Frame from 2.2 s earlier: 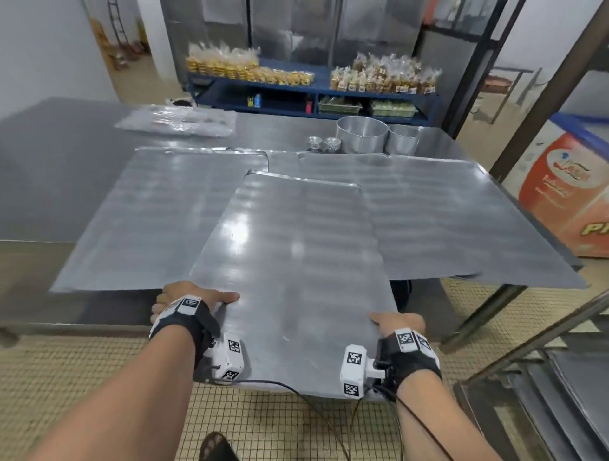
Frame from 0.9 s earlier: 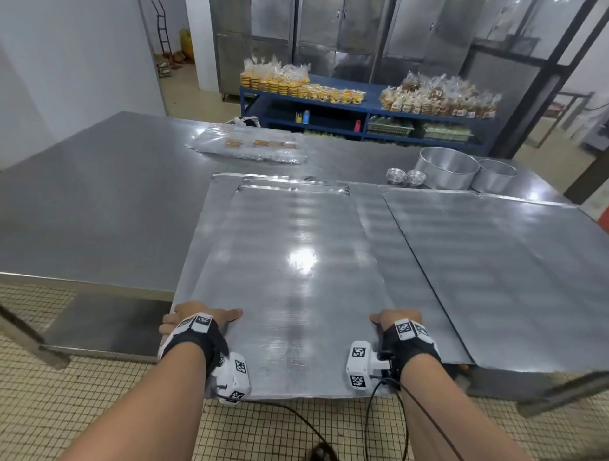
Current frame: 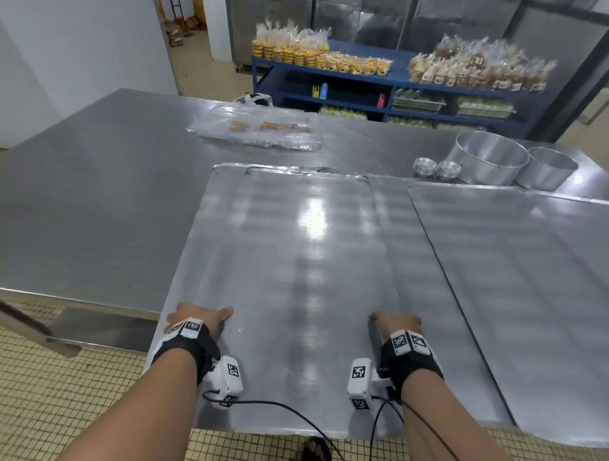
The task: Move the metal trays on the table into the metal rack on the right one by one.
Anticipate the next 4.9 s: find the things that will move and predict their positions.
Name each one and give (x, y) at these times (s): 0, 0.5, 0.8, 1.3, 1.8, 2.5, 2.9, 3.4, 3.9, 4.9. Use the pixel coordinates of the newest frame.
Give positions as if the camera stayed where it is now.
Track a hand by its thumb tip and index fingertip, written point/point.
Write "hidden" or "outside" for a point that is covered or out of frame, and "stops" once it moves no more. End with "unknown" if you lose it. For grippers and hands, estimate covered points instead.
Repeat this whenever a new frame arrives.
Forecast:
flat metal baking tray: (303, 278) (302, 277) (288, 275) (314, 279) (440, 359) outside outside outside outside outside
left hand: (238, 309)/(203, 321) (231, 300)/(210, 316) (216, 286)/(192, 296) (237, 265)/(218, 269) (352, 296)/(331, 286) outside/(562, 434) outside outside outside outside
right hand: (364, 316)/(397, 329) (355, 311)/(381, 325) (359, 314)/(373, 325) (373, 363)/(384, 372) outside outside unknown

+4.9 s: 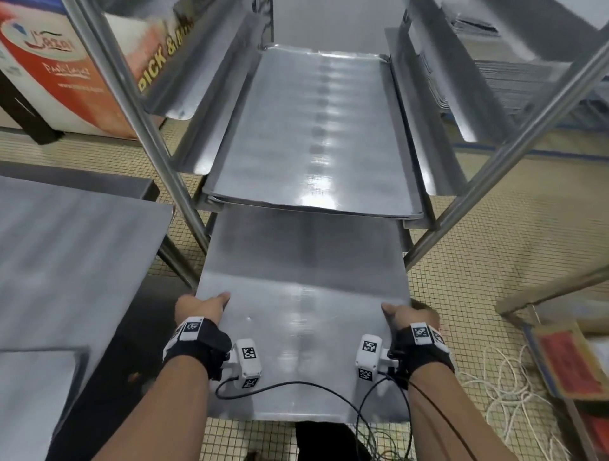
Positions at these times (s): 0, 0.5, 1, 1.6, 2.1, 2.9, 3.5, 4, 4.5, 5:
flat metal baking tray: (306, 280) (315, 248) (314, 248) (311, 260) (310, 250) (313, 232) (317, 239) (294, 257) (293, 290) hidden
flat metal baking tray: (29, 404) (29, 404) (29, 404) (29, 404) (29, 404) (29, 404) (29, 404) (29, 404) (29, 404) outside
left hand: (231, 293)/(209, 302) (239, 250)/(211, 261) (242, 249)/(208, 254) (291, 353)/(268, 280) (275, 317)/(274, 266) (276, 259)/(278, 221) (276, 239)/(275, 220) (255, 281)/(248, 266) (42, 425)/(28, 410) outside
right hand: (378, 307)/(392, 307) (380, 260)/(396, 260) (381, 256)/(393, 260) (331, 353)/(360, 288) (353, 319)/(356, 267) (353, 259)/(353, 224) (354, 242)/(355, 230) (339, 272)/(339, 252) (131, 360)/(146, 339) outside/(11, 383)

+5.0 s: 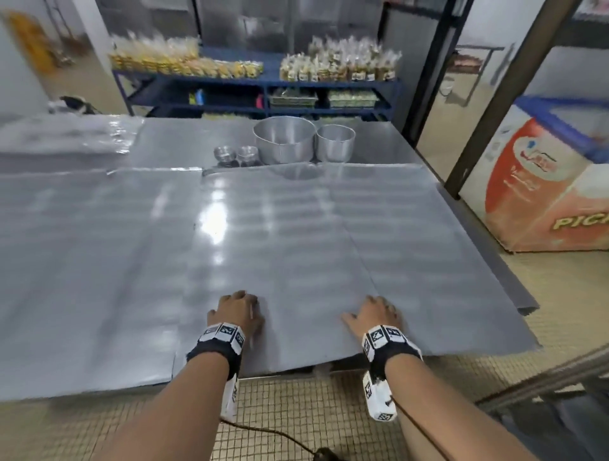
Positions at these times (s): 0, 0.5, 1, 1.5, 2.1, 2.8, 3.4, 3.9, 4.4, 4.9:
flat metal baking tray: (281, 257) (278, 259) (265, 269) (216, 286) (164, 284) (159, 270) (154, 270) (181, 276) (223, 292) (222, 314)
left hand: (261, 316)/(256, 299) (245, 307)/(184, 311) (213, 313)/(163, 329) unknown
right hand: (346, 312)/(366, 305) (339, 280)/(369, 279) (317, 283)/(357, 287) (243, 313)/(286, 316) (199, 309)/(244, 308) (188, 297)/(231, 293) (179, 302)/(222, 305) (211, 317)/(260, 319) (269, 341)/(313, 347) (279, 375)/(316, 376)

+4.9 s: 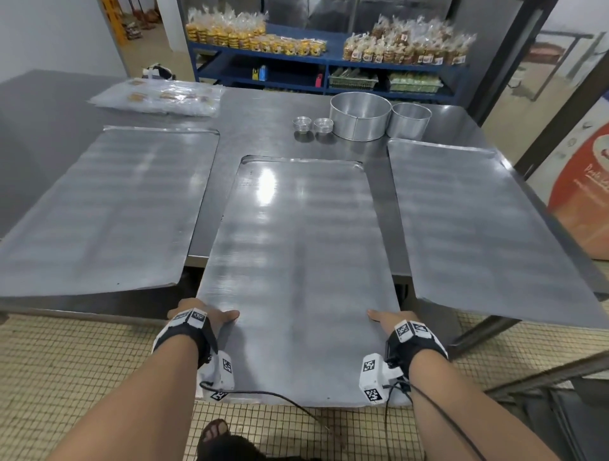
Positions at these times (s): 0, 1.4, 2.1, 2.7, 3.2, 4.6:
flat metal baking tray: (301, 264) (291, 254) (330, 346) outside outside outside
left hand: (243, 314)/(195, 318) (237, 240)/(218, 246) (267, 267)/(264, 263) (393, 416)/(371, 360) (493, 401)/(470, 363) outside
right hand: (365, 313)/(392, 323) (370, 265)/(393, 281) outside unknown

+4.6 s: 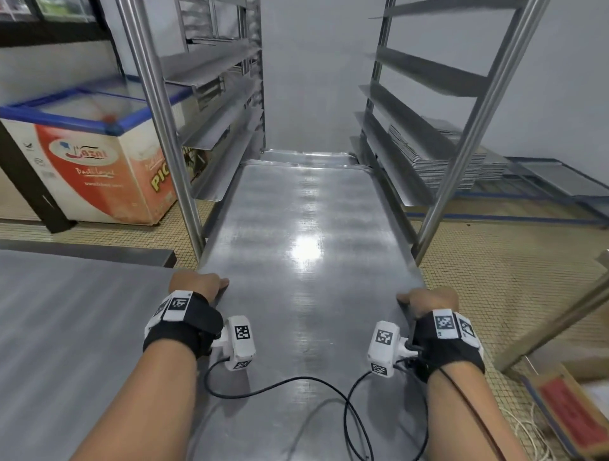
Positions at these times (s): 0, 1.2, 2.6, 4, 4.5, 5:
flat metal baking tray: (306, 280) (313, 228) (319, 187) (301, 167) (175, 200) (175, 200)
flat metal baking tray: (67, 333) (67, 333) (67, 333) (67, 333) (67, 333) outside
left hand: (226, 279)/(201, 283) (251, 233)/(223, 240) (265, 284)/(287, 248) (270, 256)/(268, 223) (171, 322)/(154, 305) (107, 411)/(60, 405)
right hand: (395, 296)/(411, 303) (383, 243)/(406, 248) (341, 287)/(337, 256) (327, 255)/(333, 225) (231, 287)/(237, 270) (162, 321)/(165, 306)

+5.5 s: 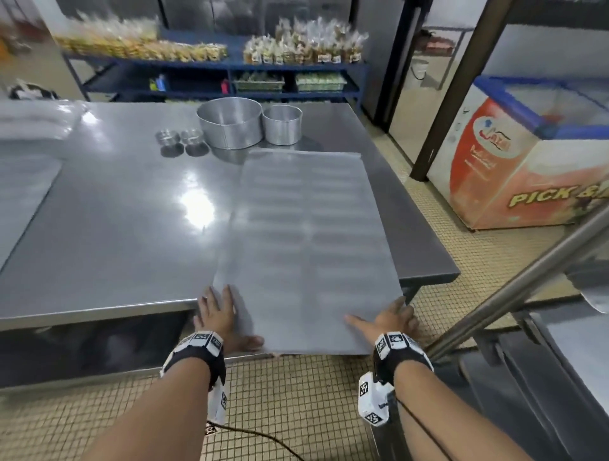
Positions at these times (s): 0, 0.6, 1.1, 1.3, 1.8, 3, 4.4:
flat metal baking tray: (306, 238) (239, 265) (84, 307) (1, 330) outside outside outside
left hand: (263, 342)/(220, 285) (196, 373)/(137, 350) (54, 430)/outside outside unknown
right hand: (347, 318)/(407, 299) (294, 352)/(366, 320) (177, 383)/(265, 334) (118, 399)/(218, 342) outside/(121, 369) outside outside

